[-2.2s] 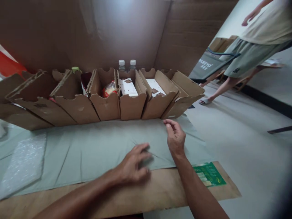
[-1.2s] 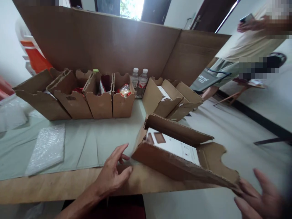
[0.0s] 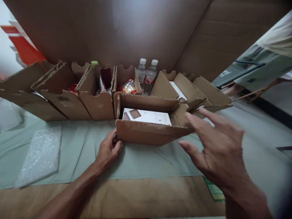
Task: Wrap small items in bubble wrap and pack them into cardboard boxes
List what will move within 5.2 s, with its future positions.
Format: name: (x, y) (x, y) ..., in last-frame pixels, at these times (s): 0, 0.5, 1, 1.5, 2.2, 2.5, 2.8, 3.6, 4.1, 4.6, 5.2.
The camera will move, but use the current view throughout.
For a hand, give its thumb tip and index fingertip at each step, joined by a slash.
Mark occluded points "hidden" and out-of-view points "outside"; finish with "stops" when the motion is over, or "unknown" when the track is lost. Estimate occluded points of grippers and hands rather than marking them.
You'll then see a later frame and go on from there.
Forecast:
cardboard box with white carton: (150, 123) (149, 121) (155, 117) (149, 116) stops
bubble wrap sheet: (41, 154) (41, 154) (41, 154) (45, 146) (52, 156) (55, 185) (66, 183) (100, 172) (97, 166) (105, 170) (104, 153)
left hand: (120, 141)/(121, 132) (118, 141)/(120, 128) (117, 139)/(117, 126) (41, 157)/(41, 148) (6, 179)/(19, 170) (42, 162)/(50, 146) (49, 178)/(71, 147) (50, 163)/(34, 149) (82, 174)/(86, 154) (69, 156)/(81, 145) (55, 156)/(58, 157)
right hand: (180, 142)/(181, 116) (163, 137)/(164, 118) (157, 144)/(163, 133) (133, 158)/(132, 151) (68, 146)/(46, 148) (78, 166)/(54, 175) (92, 169)/(74, 172) (165, 161)/(155, 158) (102, 179)/(102, 159) (137, 168)/(137, 161) (150, 165)/(143, 165)

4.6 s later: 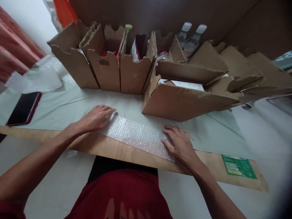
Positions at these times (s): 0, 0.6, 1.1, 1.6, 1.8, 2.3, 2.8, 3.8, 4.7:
bubble wrap sheet: (135, 135) (142, 117) (137, 129) (144, 129) (137, 128) (129, 136) (127, 124) (123, 121) (122, 122)
left hand: (106, 118)/(113, 112) (103, 113)/(105, 114) (122, 130)/(130, 122) (120, 126)/(121, 116) (108, 123)/(104, 116) (115, 98)/(119, 92) (111, 151)/(123, 131) (117, 134)/(121, 127) (117, 131)/(119, 123)
right hand: (164, 137)/(163, 133) (185, 133)/(178, 132) (147, 136)/(143, 127) (179, 129)/(176, 124) (170, 128)/(169, 127) (144, 163)/(138, 149) (146, 136)/(132, 136) (135, 131)/(131, 126) (131, 133)/(127, 128)

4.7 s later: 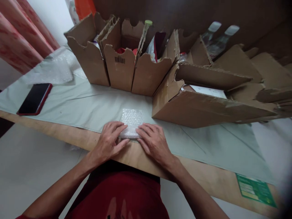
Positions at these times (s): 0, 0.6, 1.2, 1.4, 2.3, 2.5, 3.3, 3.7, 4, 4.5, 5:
cardboard box with white carton: (206, 99) (206, 99) (206, 99) (206, 99) (216, 104) (218, 105) (201, 107) (180, 112) (283, 114) (234, 88) (159, 116)
bubble wrap sheet: (131, 125) (132, 125) (149, 150) (185, 148) (247, 106) (240, 109) (239, 108) (229, 121) outside outside (193, 129)
left hand: (125, 135)/(128, 126) (119, 133)/(120, 127) (145, 150)/(141, 145) (165, 147)/(166, 131) (200, 104)/(211, 106) (200, 104)/(210, 106) (173, 118)/(163, 92) (156, 131)/(148, 104) (195, 134)/(183, 93) (176, 122)/(159, 87) (134, 130)/(124, 113)
right hand: (139, 138)/(135, 132) (138, 131)/(135, 126) (160, 160)/(151, 146) (202, 155)/(191, 143) (244, 103)/(244, 108) (236, 107)/(243, 112) (229, 129)/(233, 117) (218, 144)/(217, 132) outside/(291, 137) (272, 145)/(277, 116) (186, 162)/(199, 116)

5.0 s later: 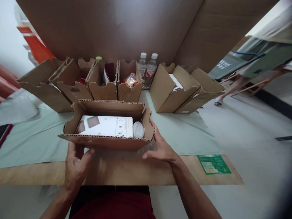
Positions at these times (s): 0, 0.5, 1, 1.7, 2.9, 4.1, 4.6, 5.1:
cardboard box with white carton: (111, 127) (179, 135) (170, 116) (156, 89) (152, 74) stops
cardboard box with cracker packet: (130, 83) (130, 83) (130, 83) (130, 83) (173, 145) (144, 106) (139, 106) (139, 106)
bubble wrap sheet: (138, 130) (198, 144) (180, 133) hidden hidden hidden hidden hidden
bubble wrap sheet: (17, 109) (17, 109) (17, 109) (17, 109) (17, 109) (17, 109) (17, 109) (44, 126)
left hand: (95, 145)/(85, 132) (144, 139)/(134, 119) (163, 152)/(154, 120) (147, 138)/(143, 120) (124, 159)/(119, 133) (114, 138)/(111, 123) (41, 120)/(39, 113) (64, 138)/(66, 126)
right hand: (140, 158)/(145, 118) (176, 160)/(199, 143) (174, 143)/(182, 140) (154, 107)/(158, 115) (204, 176)/(197, 166) unknown

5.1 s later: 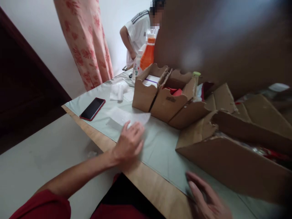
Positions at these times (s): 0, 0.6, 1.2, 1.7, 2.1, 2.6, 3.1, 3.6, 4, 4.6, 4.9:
bubble wrap sheet: (129, 118) (195, 192) (191, 191) (182, 183) (193, 189) (180, 182) (190, 189) (183, 189) (164, 177) (162, 167) (162, 156)
left hand: (140, 138)/(145, 128) (191, 216)/(203, 206) (172, 197)/(178, 177) (162, 157)/(168, 156) (162, 180)/(165, 179) (180, 208)/(185, 177) (174, 197)/(179, 177) (160, 167)/(162, 164) (160, 150)/(168, 137) (147, 185)/(167, 175) (151, 164)/(155, 156)
right hand: (189, 179)/(186, 171) (237, 214)/(236, 199) outside/(209, 203) (214, 195)/(206, 188) outside (178, 196)/(182, 173) outside/(225, 205) (220, 216)/(216, 209) (180, 216)/(181, 184) (172, 191)/(162, 181) (181, 185)/(173, 169)

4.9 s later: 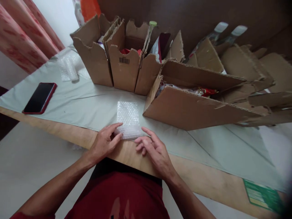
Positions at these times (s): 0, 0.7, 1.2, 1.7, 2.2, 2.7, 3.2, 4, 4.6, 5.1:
cardboard box with cracker packet: (194, 99) (194, 99) (194, 99) (194, 99) (194, 99) (194, 99) (200, 104) (200, 102) (234, 96) hidden
bubble wrap sheet: (129, 123) (130, 123) (130, 124) (130, 119) (136, 142) (215, 150) (219, 131) (224, 110) hidden hidden
left hand: (120, 133)/(123, 125) (121, 131)/(124, 128) (121, 131)/(125, 124) (117, 123)/(115, 116) (134, 143)/(138, 139) (175, 111)/(197, 91) (176, 113)/(193, 112) (160, 115)/(155, 82) (185, 105)/(174, 83) unknown
right hand: (143, 140)/(139, 130) (135, 131)/(130, 127) (134, 132)/(129, 127) (135, 123)/(131, 120) (139, 152)/(139, 127) (222, 152)/(220, 149) unknown

